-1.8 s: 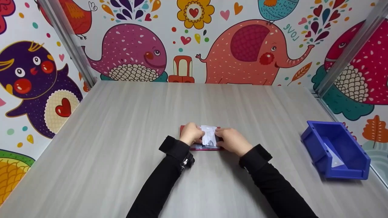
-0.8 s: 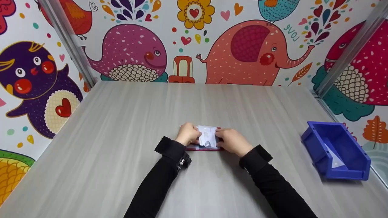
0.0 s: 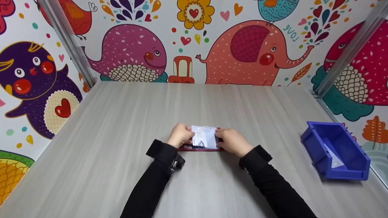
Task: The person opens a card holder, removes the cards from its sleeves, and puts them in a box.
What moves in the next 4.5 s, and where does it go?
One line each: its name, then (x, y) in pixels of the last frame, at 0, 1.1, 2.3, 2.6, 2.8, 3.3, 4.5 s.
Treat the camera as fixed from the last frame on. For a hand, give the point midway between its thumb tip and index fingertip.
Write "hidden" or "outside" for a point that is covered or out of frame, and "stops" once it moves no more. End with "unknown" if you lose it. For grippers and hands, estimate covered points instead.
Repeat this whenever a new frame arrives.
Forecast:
white printed card: (199, 136) (192, 135) (198, 130) (204, 131) (205, 132) (208, 134) (210, 134)
left hand: (192, 137) (186, 136) (192, 130) (196, 132) (198, 133) stops
right hand: (217, 145) (217, 145) (216, 131) (213, 131) (211, 134) stops

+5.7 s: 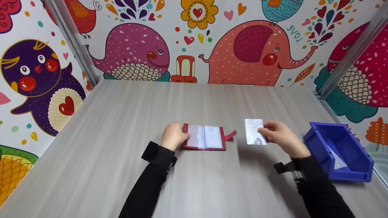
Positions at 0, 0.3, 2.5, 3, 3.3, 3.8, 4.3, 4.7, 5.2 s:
white printed card: (255, 131) (274, 135) hidden hidden hidden hidden hidden hidden hidden
right hand: (258, 132) (277, 135) unknown

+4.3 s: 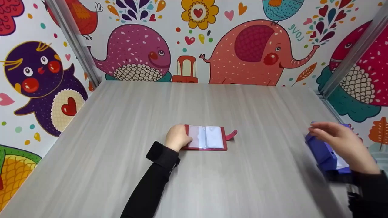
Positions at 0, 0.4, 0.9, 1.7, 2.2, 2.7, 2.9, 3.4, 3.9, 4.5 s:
right hand: (310, 130) (284, 130) (258, 130) (233, 132) (225, 134) (220, 135) (219, 136) (219, 137) (218, 138) (217, 141)

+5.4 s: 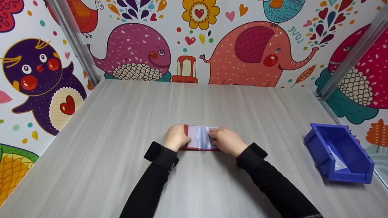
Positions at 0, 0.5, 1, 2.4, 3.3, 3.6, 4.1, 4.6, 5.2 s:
left hand: (187, 141) (189, 135) (201, 141) (203, 142) (201, 143) (198, 142) (190, 140) (187, 142) (187, 141)
right hand: (210, 141) (211, 140) (210, 140) (210, 141) (217, 135) (217, 135) (217, 135) (217, 138) (217, 141)

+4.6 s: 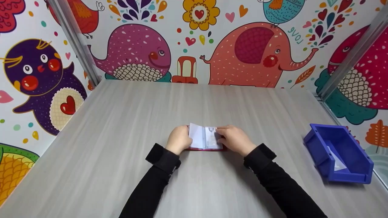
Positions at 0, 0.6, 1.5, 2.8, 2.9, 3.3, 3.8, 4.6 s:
left hand: (187, 142) (187, 141) (187, 141) (202, 136) stops

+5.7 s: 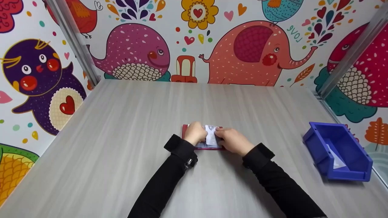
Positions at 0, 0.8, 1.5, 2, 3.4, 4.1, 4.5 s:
white printed card: (212, 135) (211, 135) (210, 135) (210, 135) (207, 135) (201, 133) (198, 132)
left hand: (202, 136) (202, 136) (199, 136) (200, 135) (199, 136) (194, 134) (192, 133)

